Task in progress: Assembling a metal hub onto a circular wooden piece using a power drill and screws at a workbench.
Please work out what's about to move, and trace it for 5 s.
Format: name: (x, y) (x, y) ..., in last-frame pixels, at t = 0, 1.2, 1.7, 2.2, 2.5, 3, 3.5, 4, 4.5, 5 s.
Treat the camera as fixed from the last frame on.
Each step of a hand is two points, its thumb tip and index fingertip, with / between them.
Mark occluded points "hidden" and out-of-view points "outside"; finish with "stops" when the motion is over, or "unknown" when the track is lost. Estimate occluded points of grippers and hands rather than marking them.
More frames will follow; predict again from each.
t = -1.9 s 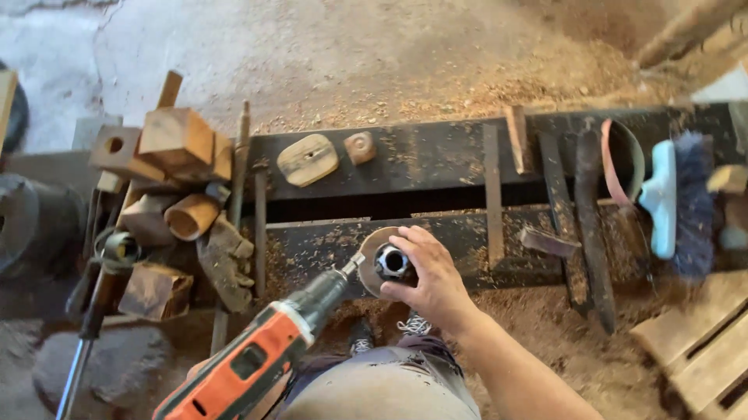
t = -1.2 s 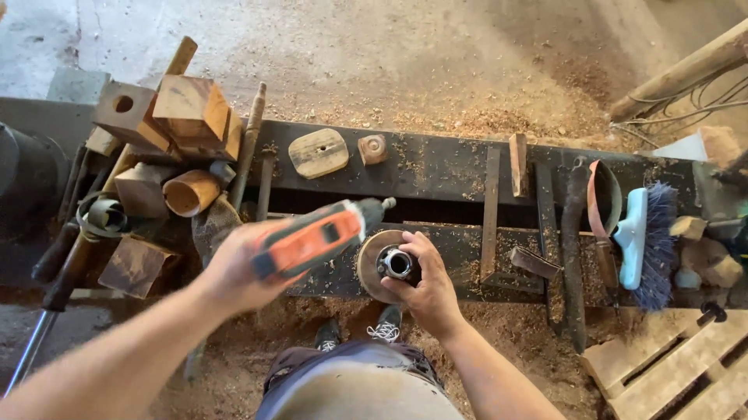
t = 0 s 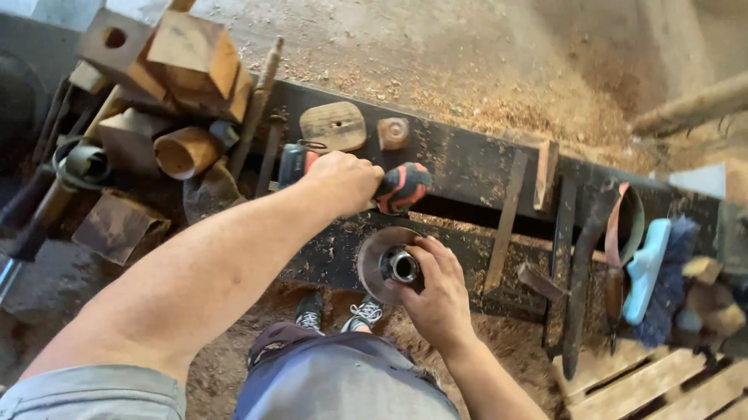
orange and black cordless drill: (386, 187) (361, 181) (361, 181) (361, 181) (361, 181) (361, 181) (361, 181) (361, 181) (375, 185) (403, 181)
round wooden piece with metal hub: (394, 265) (391, 262) (396, 264) (405, 262) (408, 260) (409, 259) (403, 259) (403, 260) (402, 264) (411, 266)
left hand: (371, 203)/(366, 183) (384, 312)/(373, 230) (389, 307)/(380, 230) (414, 282)/(413, 240) (419, 281)/(415, 239) (410, 282)/(404, 233) (392, 286)/(384, 248) (392, 287)/(384, 248) (371, 219)/(375, 188) (412, 219)/(373, 196)
right hand: (386, 285)/(410, 248) (387, 280)/(409, 249) (393, 297)/(430, 246) (396, 312)/(436, 242) (397, 312)/(436, 241) (399, 309)/(436, 244) (399, 303)/(428, 254) (398, 305)/(429, 253) (398, 309)/(434, 249) (404, 312)/(441, 254)

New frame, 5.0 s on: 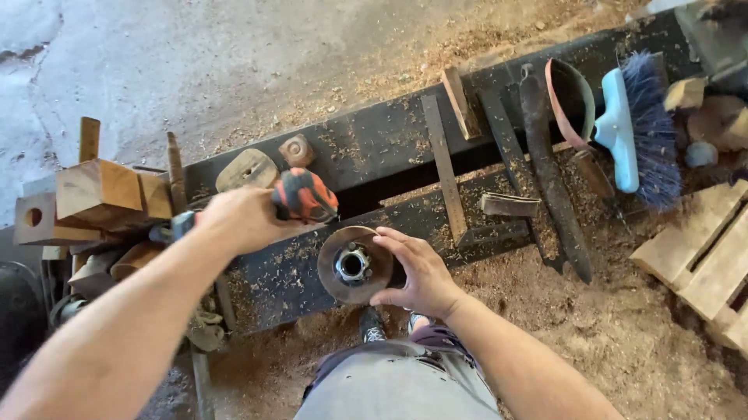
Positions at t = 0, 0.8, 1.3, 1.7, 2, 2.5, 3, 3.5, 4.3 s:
orange and black cordless drill: (290, 201) (230, 301) (267, 290) (287, 280) (302, 269) (291, 266) (265, 290) (282, 244) (311, 248)
round wooden piece with metal hub: (354, 265) (353, 268) (355, 270) (355, 275) (347, 296) (354, 287) (350, 286) (348, 273) (353, 277)
left hand: (309, 230)/(275, 228) (237, 345)/(223, 337) (260, 328)/(250, 319) (265, 321)/(256, 322) (266, 310)/(260, 306) (279, 319)/(265, 304) (259, 349)/(242, 346) (287, 283)/(260, 303) (296, 294)/(282, 290)
right hand: (370, 308)/(375, 240) (368, 306)/(372, 243) (370, 311)/(373, 245) (358, 244)/(356, 226) (321, 251)/(335, 244) (325, 249)/(337, 247) (334, 236)/(338, 223) (342, 269)/(367, 221) (352, 268)/(366, 222)

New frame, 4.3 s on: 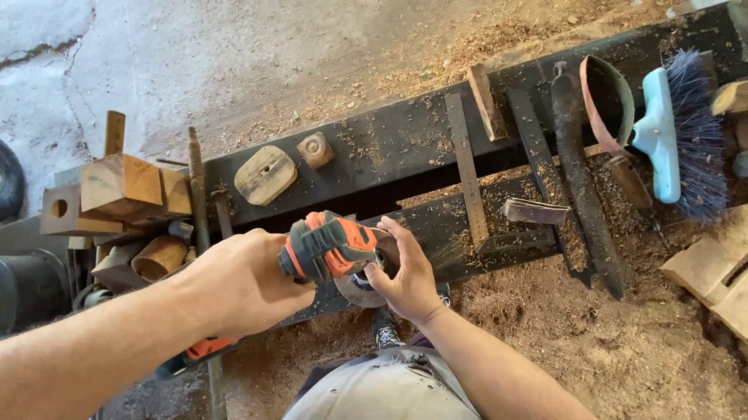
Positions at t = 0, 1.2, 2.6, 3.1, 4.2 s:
orange and black cordless drill: (325, 249) (327, 246) (361, 282) (359, 287) (368, 298)
round wooden piece with metal hub: (367, 278) (366, 277) (395, 285) (393, 289) hidden
left hand: (308, 295)/(295, 290) (312, 304)/(307, 307) (339, 333)/(320, 331) (336, 332)/(321, 338) (347, 356)/(334, 362)
right hand: (367, 268)/(382, 221) (363, 267)/(378, 224) (382, 316)/(379, 231) (381, 317)/(373, 230) (376, 318)/(375, 230)

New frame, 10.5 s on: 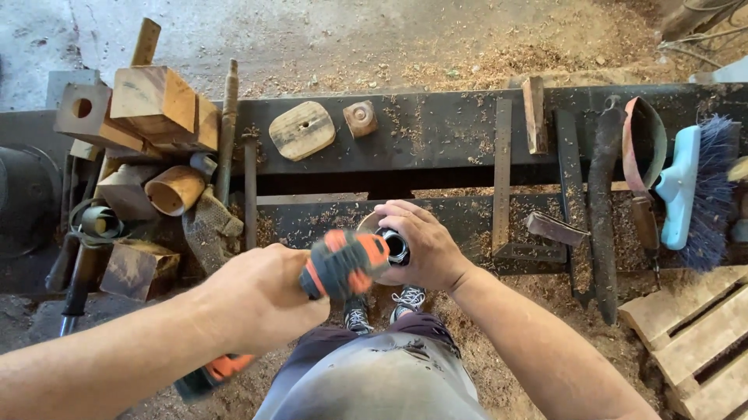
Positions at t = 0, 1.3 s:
orange and black cordless drill: (341, 264) (377, 195)
left hand: (313, 302)/(302, 311) (360, 243)/(339, 239)
right hand: (372, 273)/(381, 227) (388, 276)/(412, 208)

